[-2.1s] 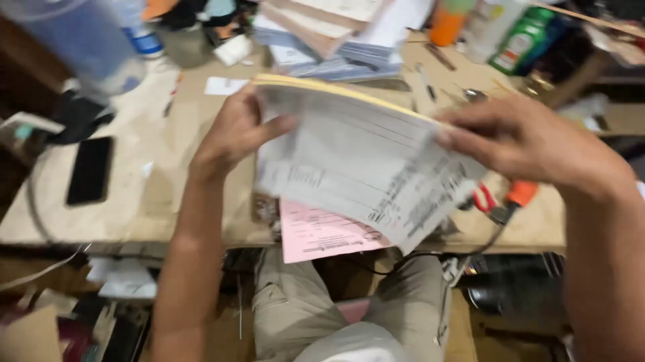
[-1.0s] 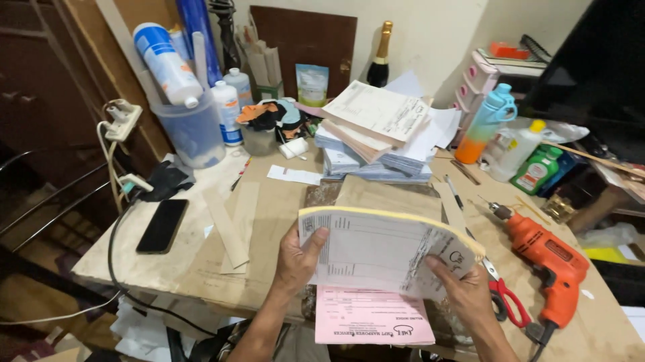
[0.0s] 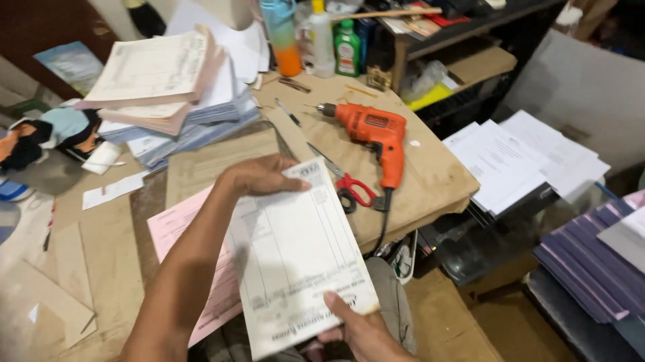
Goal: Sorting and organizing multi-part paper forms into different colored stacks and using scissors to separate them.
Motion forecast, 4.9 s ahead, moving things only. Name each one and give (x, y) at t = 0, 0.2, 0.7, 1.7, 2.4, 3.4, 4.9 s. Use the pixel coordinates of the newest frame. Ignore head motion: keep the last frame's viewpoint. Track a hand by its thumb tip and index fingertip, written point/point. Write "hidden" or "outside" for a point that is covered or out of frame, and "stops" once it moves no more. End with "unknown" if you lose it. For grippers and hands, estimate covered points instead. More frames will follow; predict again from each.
stack of white forms: (297, 256) (322, 239) (373, 224) hidden (338, 228) (299, 237) (309, 245)
stack of pink forms: (186, 246) (186, 246) (224, 257) (184, 274) (172, 265) stops
red and black scissors: (344, 182) (344, 182) (344, 182) (344, 182) (344, 182) (342, 175) (412, 347)
left hand: (309, 187)/(308, 186) (335, 174)/(331, 173) (249, 194)/(238, 174) (162, 329)/(129, 332) (160, 346)/outside (312, 276)/(311, 273) (370, 294)/(353, 281)
right hand: (326, 296)/(320, 288) (352, 275)/(341, 263) (401, 260)/(402, 237) unknown

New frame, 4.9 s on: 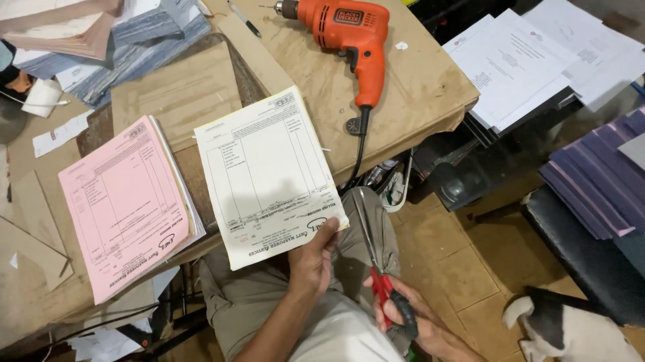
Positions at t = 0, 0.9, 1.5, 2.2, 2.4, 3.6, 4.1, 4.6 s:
stack of white forms: (268, 178) (268, 178) (266, 178) (265, 179) (265, 179) (269, 182) (275, 200) (275, 199)
red and black scissors: (378, 275) (364, 253) (362, 281) (352, 274) (356, 275) (360, 276) (354, 266) (364, 283)
left hand: (336, 225)/(322, 212) (310, 218)/(319, 218) (333, 222)/(314, 209) (328, 220)/(312, 205) (329, 220)/(309, 204) (299, 225)/(284, 212) (305, 243)/(297, 233) (305, 244)/(292, 233)
right hand: (386, 308)/(365, 286) (361, 288)/(364, 249) (373, 315)/(354, 296) (364, 305)/(349, 287) (370, 299)/(353, 287) (368, 306)/(356, 293) (359, 289)/(348, 276) (371, 309)/(360, 299)

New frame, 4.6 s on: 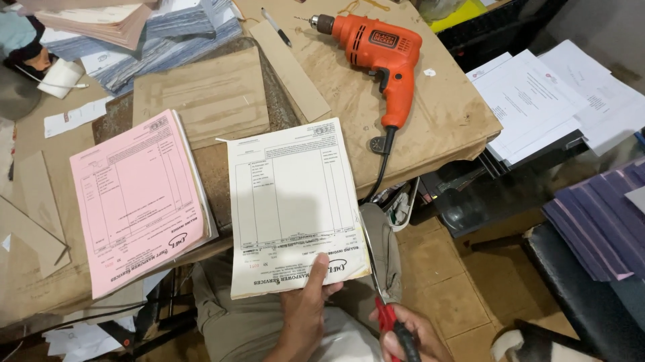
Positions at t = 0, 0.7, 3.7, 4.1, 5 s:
stack of white forms: (295, 208) (301, 228) (258, 227) outside outside
red and black scissors: (382, 304) (378, 275) (370, 91) (345, 109) (333, 115)
left hand: (324, 257)/(307, 244) (331, 282)/(303, 268) (266, 306)/(242, 253) (26, 303)/(6, 272) outside/(43, 286)
right hand: (382, 330)/(368, 318) (366, 299)/(356, 275) (376, 138)/(384, 117) (357, 127)/(370, 122) (346, 133)/(356, 137)

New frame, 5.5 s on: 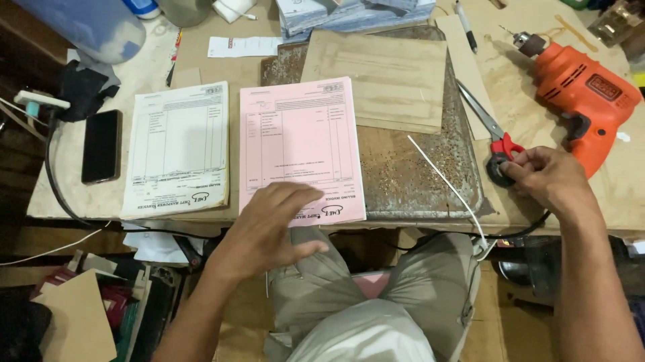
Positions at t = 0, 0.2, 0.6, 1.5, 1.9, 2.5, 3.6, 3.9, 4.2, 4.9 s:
stack of pink forms: (300, 151) (300, 151) (300, 151) (300, 151) (300, 151) (300, 151) (300, 151) (302, 148) (304, 148) (451, 232)
left hand: (320, 252)/(320, 198) (328, 234)/(331, 196) (328, 225)/(325, 203) (329, 229)/(322, 200) (326, 225)/(320, 207) (327, 219)/(318, 204) (326, 216)/(322, 200) (322, 216)/(323, 192) (299, 191)/(296, 173) (343, 204)/(356, 199)
right hand: (505, 165)/(513, 169) (503, 165)/(513, 168) (503, 165)/(513, 169) (505, 164)/(515, 170) (505, 163)/(515, 169) (507, 162)/(516, 169) (365, 167)/(355, 195) (343, 170)/(343, 173) (342, 172)/(337, 161) (559, 181)/(510, 181)

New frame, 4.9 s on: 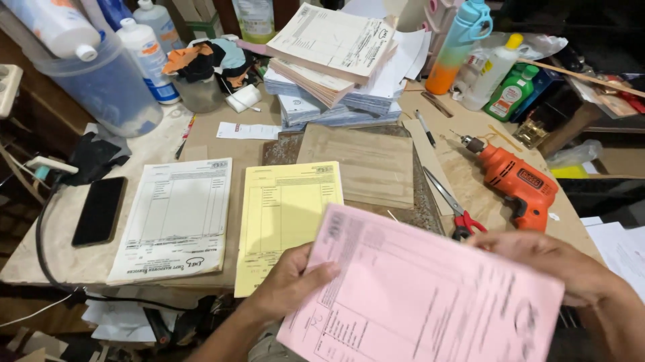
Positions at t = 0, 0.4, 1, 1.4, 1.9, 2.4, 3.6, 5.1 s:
stack of pink forms: (428, 297) (407, 132) (381, 118) (399, 121) (420, 248) (401, 243) (416, 242) (420, 242)
red and black scissors: (461, 216) (461, 216) (461, 216) (461, 216) (461, 216) (461, 216) (495, 212) outside
left hand: (336, 269)/(346, 265) (337, 122)/(335, 119) (331, 110)/(331, 100) (346, 103)/(344, 94) (433, 197)/(436, 195) (426, 196)/(431, 175) (384, 353)/(382, 308) (454, 306)/(447, 306)
right hand: (506, 252)/(471, 252) (444, 155)/(448, 142) (415, 125)/(418, 113) (425, 142)/(429, 131) (423, 287)/(410, 290) (515, 283)/(506, 286) (505, 230)/(503, 226) outside

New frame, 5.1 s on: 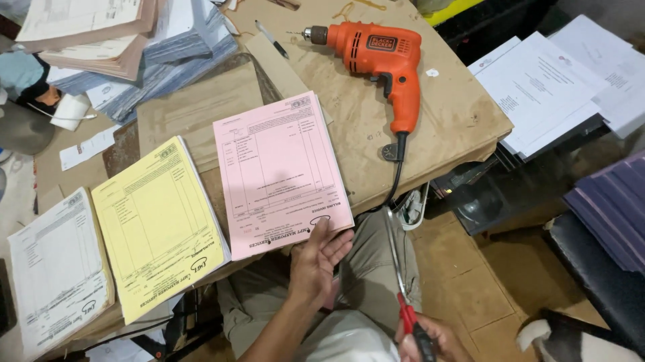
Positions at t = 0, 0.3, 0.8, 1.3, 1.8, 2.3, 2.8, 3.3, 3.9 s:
stack of pink forms: (281, 175) (281, 176) (280, 177) (280, 177) (280, 176) (279, 178) (290, 210) (290, 210) (299, 228)
red and black scissors: (404, 304) (384, 301) (367, 286) (364, 282) (368, 285) (368, 284) (368, 282) (372, 283) (375, 282)
left hand: (327, 225)/(337, 222) (336, 222)/(321, 209) (335, 224)/(325, 212) (333, 221)/(322, 210) (333, 221)/(322, 209) (303, 226)/(307, 222) (315, 255)/(304, 250) (315, 257)/(305, 251) (323, 277)/(321, 275)
right hand: (410, 342)/(402, 339) (386, 330)/(378, 338) (370, 310)/(363, 322) (363, 309)/(361, 319) (364, 315)/(369, 320) (364, 308)/(367, 325) (366, 302)/(364, 316) (365, 309)/(372, 321) (360, 299)/(355, 299)

